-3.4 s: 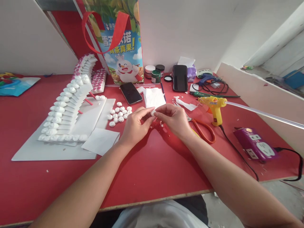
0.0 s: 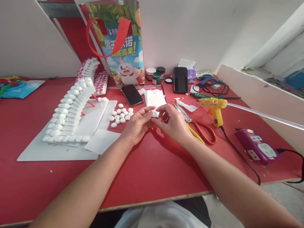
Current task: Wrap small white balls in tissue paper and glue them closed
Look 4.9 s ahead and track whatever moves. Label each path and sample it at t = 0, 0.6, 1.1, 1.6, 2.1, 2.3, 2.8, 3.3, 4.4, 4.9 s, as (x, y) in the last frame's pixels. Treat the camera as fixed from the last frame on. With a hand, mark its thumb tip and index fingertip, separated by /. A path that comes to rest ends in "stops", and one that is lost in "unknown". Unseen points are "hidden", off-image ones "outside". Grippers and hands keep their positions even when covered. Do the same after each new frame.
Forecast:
scissors with yellow and red handles: (193, 126) (193, 126) (193, 126) (193, 126) (189, 124) (190, 126) (182, 130) (173, 129) (183, 132) (186, 131)
left hand: (156, 111)/(156, 108) (159, 114)/(158, 112) (159, 115)/(159, 114) (154, 112)/(152, 108) (150, 110)/(149, 108) (150, 111)/(147, 108) (154, 114)/(151, 109) (158, 115)/(156, 112) (160, 117)/(158, 113) (157, 113)/(158, 111)
right hand: (153, 119)/(158, 115) (156, 121)/(157, 118) (157, 119)/(154, 116) (170, 112)/(170, 102) (194, 133)/(195, 127) (197, 136)/(196, 130) (169, 139)/(180, 124) (159, 140)/(172, 125) (171, 132)/(180, 128) (172, 136)/(183, 126)

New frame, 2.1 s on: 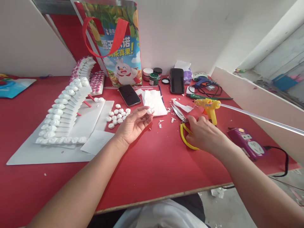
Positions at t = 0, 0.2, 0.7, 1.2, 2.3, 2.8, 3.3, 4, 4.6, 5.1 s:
small tissue-wrapped white ball: (150, 111) (150, 110) (152, 111) (153, 113) (157, 116) (154, 113) (152, 113) (149, 112) (151, 114) (150, 111)
scissors with yellow and red handles: (186, 124) (187, 126) (180, 130) (171, 129) (181, 132) (184, 130) (186, 126) (182, 137) (182, 137) (184, 126)
left hand: (149, 110)/(147, 108) (149, 111)/(145, 109) (153, 114)/(149, 109) (157, 115)/(155, 112) (159, 118)/(156, 113) (155, 113)/(157, 111) (155, 111)/(154, 115) (155, 114)/(154, 110) (155, 116)/(155, 111) (153, 111)/(151, 110)
right hand: (191, 133)/(191, 126) (193, 136)/(192, 130) (167, 139)/(178, 124) (157, 139)/(170, 125) (169, 132)/(178, 128) (170, 136)/(181, 126) (183, 129)/(189, 127) (151, 111)/(153, 113) (161, 111)/(162, 116) (185, 134)/(189, 124)

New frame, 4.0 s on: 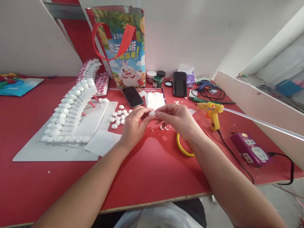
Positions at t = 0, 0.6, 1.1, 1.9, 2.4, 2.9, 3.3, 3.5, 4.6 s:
small tissue-wrapped white ball: (152, 114) (154, 116) (153, 113) (158, 117) (157, 117) (157, 117) (157, 117) (156, 116) (155, 114)
scissors with yellow and red handles: (183, 142) (183, 142) (186, 129) (183, 132) (177, 133) (178, 133) (184, 131) (188, 129) (191, 127)
left hand: (158, 116)/(157, 112) (158, 118)/(157, 114) (156, 113)/(154, 112) (159, 117)/(160, 117) (158, 120)/(160, 120) (159, 119)/(160, 122) (158, 117)/(158, 115) (156, 116)/(157, 114) (156, 115)/(158, 111)
right hand: (154, 113)/(156, 115) (164, 114)/(165, 119) (187, 137)/(190, 127) (171, 139)/(181, 127) (168, 139)/(176, 127) (170, 135)/(176, 129) (173, 134)/(181, 126) (180, 129)/(187, 125) (155, 114)/(157, 114)

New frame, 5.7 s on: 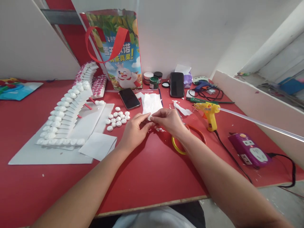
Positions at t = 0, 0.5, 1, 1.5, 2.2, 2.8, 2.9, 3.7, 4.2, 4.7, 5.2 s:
small tissue-wrapped white ball: (150, 118) (148, 117) (150, 119) (149, 118) (136, 113) (132, 115) (132, 115) hidden hidden hidden hidden
white tissue sheet: hidden hidden hidden hidden (151, 106) (152, 106) (152, 106) (151, 116) (155, 128) (155, 123) (156, 124)
left hand: (151, 122)/(152, 114) (150, 119)/(153, 115) (151, 122)/(156, 118) (150, 120)/(151, 118) (136, 113)/(138, 112) (131, 115)/(133, 116) (133, 116)/(134, 115) (144, 111)/(145, 110) (149, 120)/(146, 118) (141, 112)/(143, 110) (139, 112)/(140, 108)
right hand: (146, 119)/(152, 119) (146, 114)/(152, 120) (144, 119)/(155, 123) (149, 110)/(153, 121) (155, 111)/(157, 118) (152, 120)/(153, 117) (150, 120)/(153, 118) (156, 116)/(162, 112) (148, 125)/(157, 121) (154, 115)/(151, 109) (156, 113)/(153, 110)

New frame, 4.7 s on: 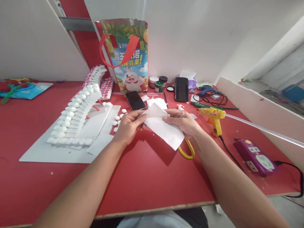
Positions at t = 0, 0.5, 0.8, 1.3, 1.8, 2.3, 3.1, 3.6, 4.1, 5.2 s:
white tissue sheet: (162, 127) (163, 128) (165, 127) (165, 136) (164, 136) (164, 130) (168, 135) (165, 140) (168, 145) (167, 146)
left hand: (149, 116)/(150, 114) (146, 115)/(147, 112) (146, 117)/(149, 115) (155, 122)/(152, 127) (156, 123)/(153, 128) (147, 120)/(151, 117) (154, 124)/(157, 122) (152, 122)/(151, 124) (155, 126)/(151, 127) (154, 123)/(150, 122)
right hand: (162, 119)/(158, 113) (164, 117)/(160, 114) (165, 116)/(163, 115) (166, 123)/(161, 125) (155, 129)/(156, 128) (164, 123)/(157, 119) (162, 127)/(155, 120) (155, 131)/(150, 131) (151, 131)/(150, 137) (151, 124)/(155, 134)

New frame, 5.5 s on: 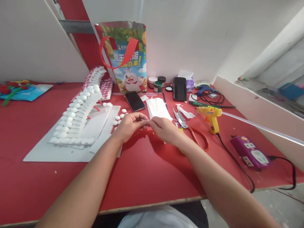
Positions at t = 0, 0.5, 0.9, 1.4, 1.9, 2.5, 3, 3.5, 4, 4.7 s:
white tissue sheet: (149, 122) (173, 137) (152, 120) (154, 125) (148, 123) (153, 122) (165, 135) (166, 135) (165, 133) (167, 140)
left hand: (152, 122)/(148, 122) (153, 121)/(155, 125) (152, 119)/(152, 123) (152, 127)/(148, 132) (149, 121)/(150, 130) stops
right hand: (149, 121)/(152, 129) (155, 122)/(162, 127) (156, 122)/(159, 128) (156, 125)/(159, 130) (154, 124)/(155, 130) (155, 121)/(156, 125) (154, 121)/(157, 128) (154, 116)/(155, 124) (152, 119)/(156, 125) (157, 123)/(160, 128)

